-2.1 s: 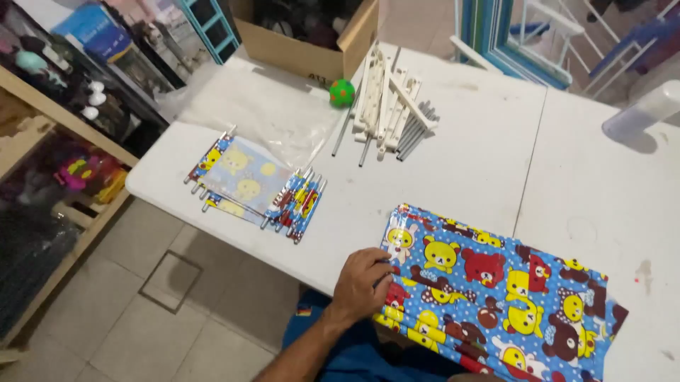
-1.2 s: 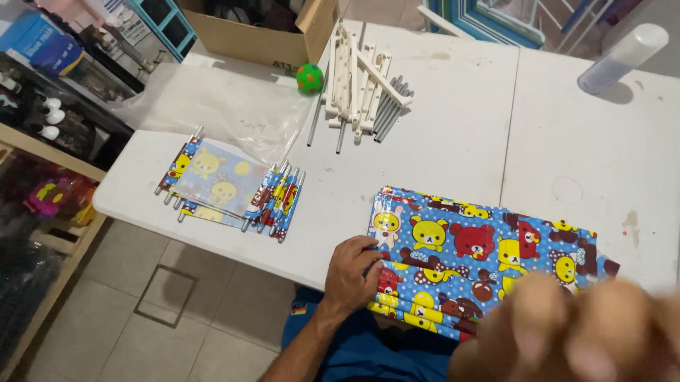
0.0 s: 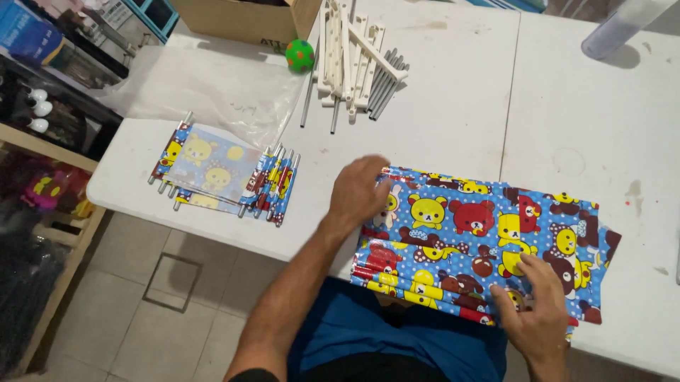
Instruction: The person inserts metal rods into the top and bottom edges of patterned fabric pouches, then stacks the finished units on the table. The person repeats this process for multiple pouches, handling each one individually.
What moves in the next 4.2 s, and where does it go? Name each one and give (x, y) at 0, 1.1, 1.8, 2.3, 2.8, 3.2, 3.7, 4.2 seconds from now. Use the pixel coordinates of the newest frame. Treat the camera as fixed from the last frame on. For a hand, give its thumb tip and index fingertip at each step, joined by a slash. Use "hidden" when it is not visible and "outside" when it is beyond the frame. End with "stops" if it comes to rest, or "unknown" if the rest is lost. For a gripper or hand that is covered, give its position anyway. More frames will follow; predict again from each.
bunch of short metal rods: (387, 87) (395, 104) (501, 258) (594, 310) (581, 301) (578, 302) (575, 291) (577, 292)
left hand: (389, 183)/(388, 165) (385, 127)/(382, 122) (463, 278)/(464, 287) (472, 268)/(478, 231) (485, 273)/(486, 233) (481, 268)/(475, 258) (480, 285)/(490, 248) (485, 280)/(482, 269)
right hand: (494, 289)/(519, 261) (490, 289)/(510, 273) (507, 323)/(509, 291) (570, 297)/(550, 279) (550, 288)/(546, 275) (549, 287)/(543, 274) (554, 280)/(542, 272) (553, 282)/(542, 275)

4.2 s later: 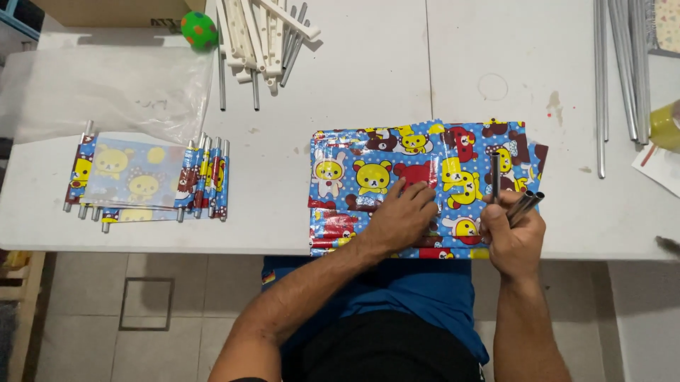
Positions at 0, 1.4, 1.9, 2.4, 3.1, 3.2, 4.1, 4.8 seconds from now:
bunch of short metal rods: (510, 208) (456, 205) (453, 211) (456, 211) (457, 212) stops
bear-patterned fabric pouch: (373, 178) (352, 240) (346, 242) (345, 243) (343, 244) (343, 244) (342, 245) (335, 246)
left hand: (436, 219)/(432, 209) (351, 169)/(361, 156) (352, 172)/(360, 160) (353, 174)/(361, 163) (353, 173)/(359, 164) (353, 173)/(359, 165) (352, 174)/(359, 165) (349, 175)/(361, 172)
right hand: (492, 205)/(483, 201) (456, 209)/(451, 201) (456, 229)/(457, 202) (460, 232)/(462, 203) (462, 231)/(462, 203) (462, 229)/(462, 203) (463, 233)/(464, 203) (481, 212)/(468, 200)

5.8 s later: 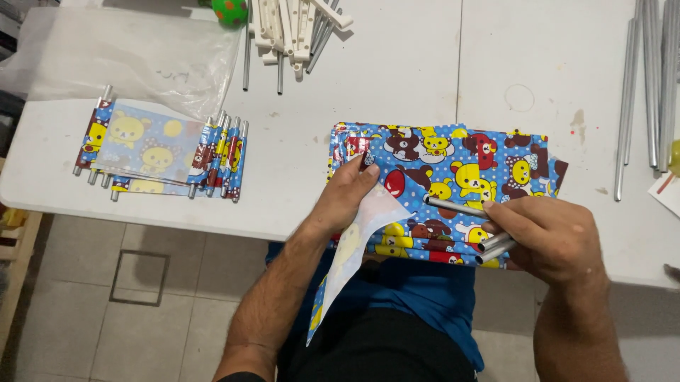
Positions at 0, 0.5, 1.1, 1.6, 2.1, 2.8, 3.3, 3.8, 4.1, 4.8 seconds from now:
bunch of short metal rods: (484, 223) (485, 227) (485, 214) (485, 209) (476, 209) (462, 200) (464, 196) (497, 170) (471, 165) (438, 202)
bear-patterned fabric pouch: (354, 242) (348, 243) (369, 233) (380, 219) (410, 233) (398, 241) (414, 240) (383, 231) (403, 228) (365, 179)
left hand: (378, 166)/(388, 164) (377, 169)/(386, 169) (368, 165)/(369, 154) (375, 182)/(369, 151) (401, 192)/(408, 178) (414, 207)/(418, 198) (423, 205)/(432, 179) (413, 186)/(419, 160) (428, 184)/(442, 154) (395, 120)/(399, 103)
right hand: (485, 243)/(492, 212) (497, 245)/(495, 210) (504, 228)/(497, 203) (500, 224)/(489, 199) (493, 222)/(481, 200) (475, 209)/(481, 210) (468, 204)/(458, 196) (484, 162)/(499, 185) (444, 168)/(451, 176) (423, 219)/(420, 205)

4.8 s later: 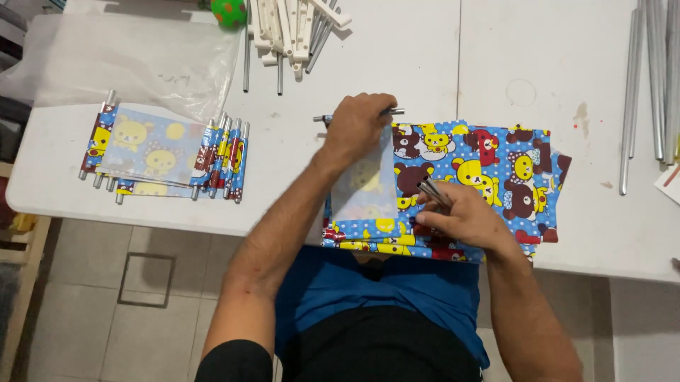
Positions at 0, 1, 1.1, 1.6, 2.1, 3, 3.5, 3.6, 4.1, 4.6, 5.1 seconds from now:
bunch of short metal rods: (437, 197) (416, 223) (432, 213) (449, 215) (437, 218) (432, 221) (433, 224) (432, 224) (432, 222) (436, 212) (419, 212)
bear-patterned fabric pouch: (363, 175) (366, 163) (365, 163) (365, 166) (367, 166) (366, 164) (366, 165) (366, 165) (367, 165) (370, 165) (379, 165)
left hand: (392, 116)/(396, 98) (383, 221)/(380, 212) (387, 224)/(381, 206) (387, 225)/(381, 205) (384, 217)/(381, 202) (383, 213)/(381, 200) (382, 213)/(381, 200) (382, 212)/(381, 200) (384, 217)/(386, 207) (394, 228)/(388, 212) (405, 216)/(402, 208)
right hand: (421, 215)/(419, 201) (429, 229)/(418, 218) (442, 226)/(433, 213) (463, 227)/(455, 218) (446, 227)/(442, 223) (436, 231)/(436, 234) (436, 232)/(433, 237) (437, 233)/(432, 236) (440, 229)/(434, 224) (446, 222)/(441, 216) (422, 216)/(414, 213)

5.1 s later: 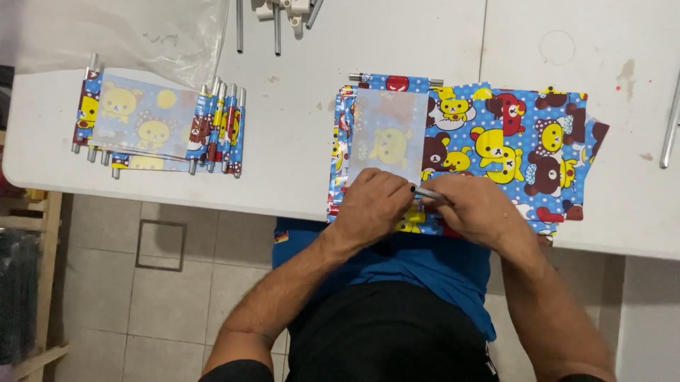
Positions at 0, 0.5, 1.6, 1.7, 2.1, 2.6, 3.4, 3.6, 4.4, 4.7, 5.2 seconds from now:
bunch of short metal rods: (431, 195) (432, 198) (303, 93) (265, 99) (214, 116) (451, 151) (446, 159) stops
bear-patterned fabric pouch: (388, 142) (392, 143) (227, 142) (189, 140) (137, 124) (126, 120) stops
left hand: (416, 200)/(412, 190) (420, 200)/(418, 192) (162, 197)/(154, 176) (114, 174)/(110, 157) (81, 138)/(72, 120) (337, 183)/(334, 167) (396, 174)/(396, 171) stops
right hand: (434, 199)/(426, 196) (434, 207)/(423, 188) (288, 128)/(302, 106) (248, 133)/(269, 117) (205, 136)/(219, 136) (442, 140)/(448, 144) (420, 159)/(420, 157) (417, 160)/(419, 157) stops

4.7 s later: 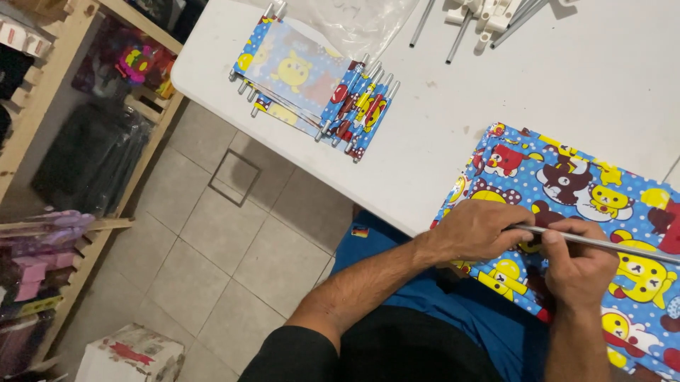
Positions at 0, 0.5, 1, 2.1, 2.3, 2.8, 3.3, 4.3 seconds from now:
bunch of short metal rods: (597, 243) (597, 245) (594, 244) (587, 214) (597, 198) (559, 192) (605, 232) (591, 237)
left hand: (528, 234)/(524, 231) (528, 234)/(524, 233) (527, 234)/(524, 232) (526, 230)/(541, 209) (529, 235)/(536, 202) (531, 244)/(542, 190) (526, 225)/(533, 196) (524, 217)/(530, 197)
right hand: (550, 228)/(550, 225) (547, 228)/(549, 226) (546, 228)/(548, 226) (537, 239)/(548, 210) (549, 232)/(555, 205) (528, 257)/(538, 206) (579, 243)/(580, 213) (592, 247)/(561, 214)

